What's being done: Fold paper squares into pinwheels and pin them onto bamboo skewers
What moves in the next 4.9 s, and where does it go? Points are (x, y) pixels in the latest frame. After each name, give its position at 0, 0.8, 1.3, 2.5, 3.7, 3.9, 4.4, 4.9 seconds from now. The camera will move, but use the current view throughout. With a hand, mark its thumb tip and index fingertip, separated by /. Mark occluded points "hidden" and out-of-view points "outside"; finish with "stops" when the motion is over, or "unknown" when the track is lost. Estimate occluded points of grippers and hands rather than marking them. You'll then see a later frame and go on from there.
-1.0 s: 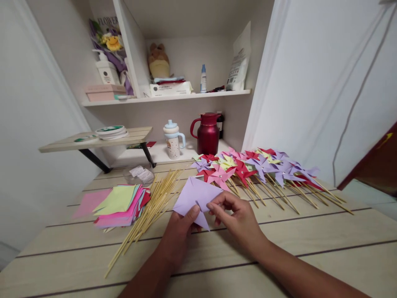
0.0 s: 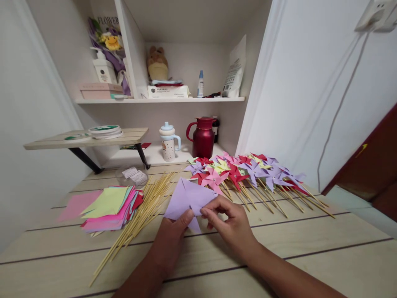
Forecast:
lavender paper square / pinwheel: (189, 203) (187, 204) (197, 210) (214, 189) (200, 206) (201, 204) (200, 205) (202, 207)
left hand: (192, 209)/(193, 195) (194, 209)/(187, 193) (203, 217)/(200, 215) (198, 212)/(190, 198) (200, 210)/(200, 209) (200, 211)/(200, 211) (200, 211)/(198, 218) (202, 213)/(197, 222)
right hand: (203, 210)/(206, 217) (201, 211)/(206, 220) (211, 199)/(210, 183) (216, 190)/(214, 185) (204, 204)/(199, 199) (207, 201)/(201, 202) (206, 202)/(200, 204) (205, 205)/(201, 202)

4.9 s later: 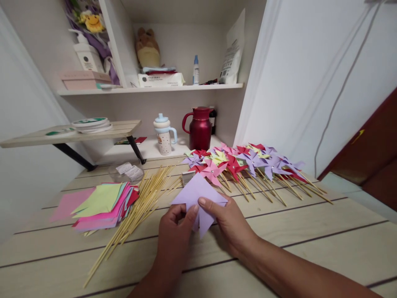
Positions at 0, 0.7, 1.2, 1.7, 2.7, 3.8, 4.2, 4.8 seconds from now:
lavender paper square / pinwheel: (199, 201) (198, 201) (188, 198) (169, 192) (185, 196) (187, 198) (187, 196) (201, 209)
left hand: (199, 207)/(195, 217) (196, 204)/(196, 206) (186, 200)/(187, 206) (166, 193)/(170, 197) (182, 201)/(186, 208) (186, 201)/(190, 209) (184, 201)/(184, 208) (194, 210)/(196, 216)
right hand: (201, 199)/(198, 196) (199, 200)/(196, 195) (208, 189)/(202, 187) (196, 216)/(186, 201) (194, 210)/(195, 217) (193, 212)/(201, 221) (210, 191)/(208, 175) (201, 209)/(200, 205)

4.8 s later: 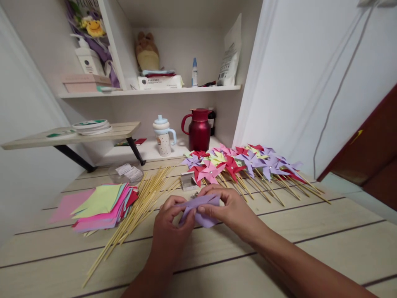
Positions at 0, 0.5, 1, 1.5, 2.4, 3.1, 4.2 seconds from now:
lavender paper square / pinwheel: (200, 209) (203, 203) (215, 179) (205, 187) (199, 195) (178, 188) (190, 192)
left hand: (193, 210)/(195, 215) (192, 204)/(190, 201) (198, 197)/(193, 193) (204, 197)/(204, 190) (198, 199)/(201, 196) (177, 187)/(177, 182) (189, 194)/(196, 195)
right hand: (199, 209)/(199, 204) (201, 200)/(202, 200) (218, 177)/(214, 172) (208, 185)/(206, 182) (201, 191)/(199, 189) (204, 201)/(200, 186) (199, 199)/(202, 208)

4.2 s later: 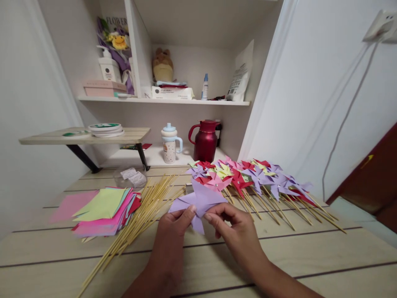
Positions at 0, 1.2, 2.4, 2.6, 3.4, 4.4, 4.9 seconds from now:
lavender paper square / pinwheel: (198, 204) (199, 205) (210, 214) (210, 214) (222, 197) (208, 209) (200, 206)
left hand: (197, 206)/(203, 208) (200, 207)/(204, 212) (205, 215)/(207, 217) (205, 216)/(207, 218) (196, 201)/(192, 195) (206, 215)/(206, 204) (200, 208)/(201, 209)
right hand: (206, 214)/(209, 223) (205, 213)/(211, 223) (209, 220)/(210, 213) (211, 217)/(211, 213) (223, 198)/(220, 189) (209, 214)/(205, 206) (211, 207)/(207, 205)

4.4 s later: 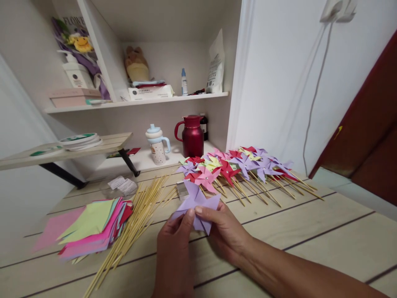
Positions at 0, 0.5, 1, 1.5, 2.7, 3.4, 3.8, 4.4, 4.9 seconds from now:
lavender paper square / pinwheel: (196, 206) (188, 205) (170, 200) (180, 202) (189, 202) (185, 201) (193, 203) stops
left hand: (195, 212)/(195, 201) (188, 207)/(191, 206) (170, 199)/(169, 198) (179, 202)/(186, 205) (187, 206)/(193, 205) (185, 204)/(187, 205) (191, 206)/(192, 207) (191, 206)/(193, 209) (193, 207)/(194, 212)
right hand: (196, 211)/(193, 204) (198, 203)/(195, 202) (199, 213)/(187, 198) (196, 217)/(190, 215) (197, 208)/(207, 219) (205, 197)/(204, 184) (193, 215)/(195, 203) (195, 211)/(198, 214) (195, 211)/(195, 209)

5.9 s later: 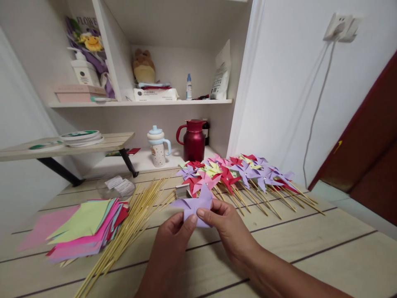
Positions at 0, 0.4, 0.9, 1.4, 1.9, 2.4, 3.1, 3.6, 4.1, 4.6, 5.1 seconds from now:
left hand: (200, 213)/(203, 213) (195, 213)/(198, 216) (193, 214)/(196, 216) (194, 215)/(195, 221) (192, 214)/(193, 220) (193, 217)/(193, 224) (194, 218)/(194, 225) (196, 218)/(195, 221) (195, 213)/(192, 208) (198, 219)/(194, 218) (198, 219)/(199, 219)
right hand: (198, 212)/(200, 214) (195, 215)/(198, 219) (196, 216)/(200, 221) (194, 217)/(196, 220) (199, 207)/(202, 216) (198, 211)/(205, 221) (197, 218)/(196, 216) (197, 218)/(197, 218) (201, 210)/(199, 207) (199, 216)/(196, 213) (200, 215)/(201, 217)

